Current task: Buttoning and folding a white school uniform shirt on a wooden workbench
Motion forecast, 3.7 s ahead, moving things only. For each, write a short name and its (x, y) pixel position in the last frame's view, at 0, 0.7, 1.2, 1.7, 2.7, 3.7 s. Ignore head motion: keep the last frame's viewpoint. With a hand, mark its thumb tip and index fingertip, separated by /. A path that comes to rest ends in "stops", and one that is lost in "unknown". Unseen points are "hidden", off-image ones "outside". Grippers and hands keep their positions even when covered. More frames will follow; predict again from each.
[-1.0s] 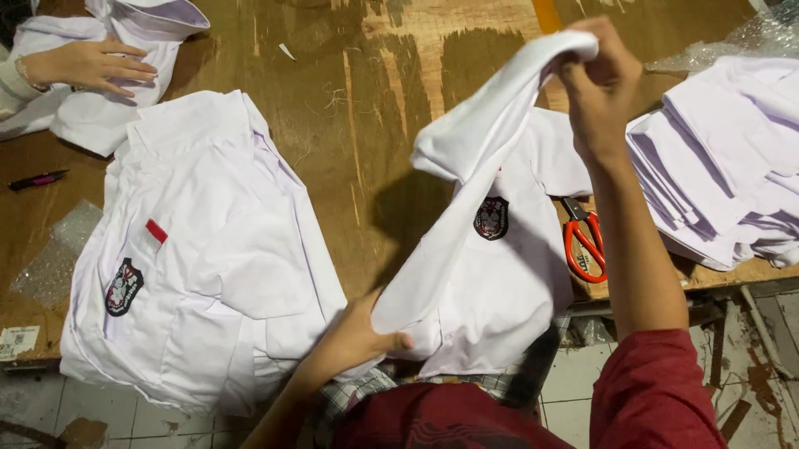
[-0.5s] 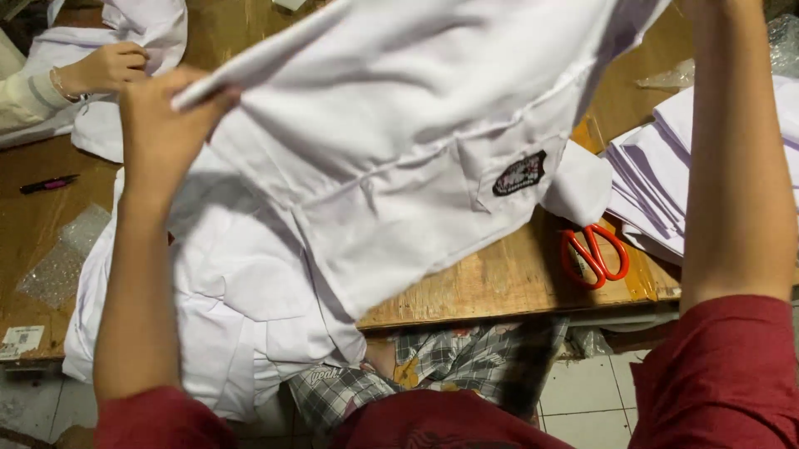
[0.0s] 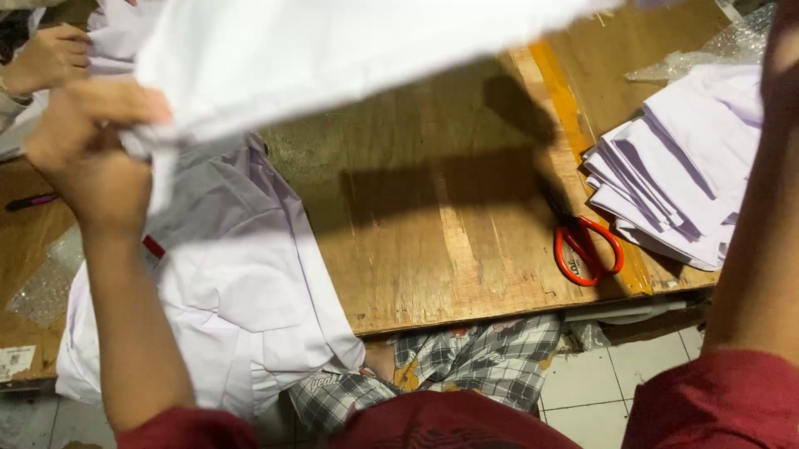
white school uniform shirt: (362, 44) (426, 184) (424, 209) (423, 210) (425, 220) (423, 219)
left hand: (144, 97)/(143, 103) (258, 303)/(297, 291) (257, 335)/(294, 333) (312, 363)/(323, 325) (424, 344)/(427, 319) (407, 295)/(414, 289)
right hand: (798, 31)/(789, 37) (602, 257)/(601, 253) (615, 304)/(613, 294) (603, 308)/(593, 292) (585, 343)/(563, 352) (449, 322)/(448, 317)

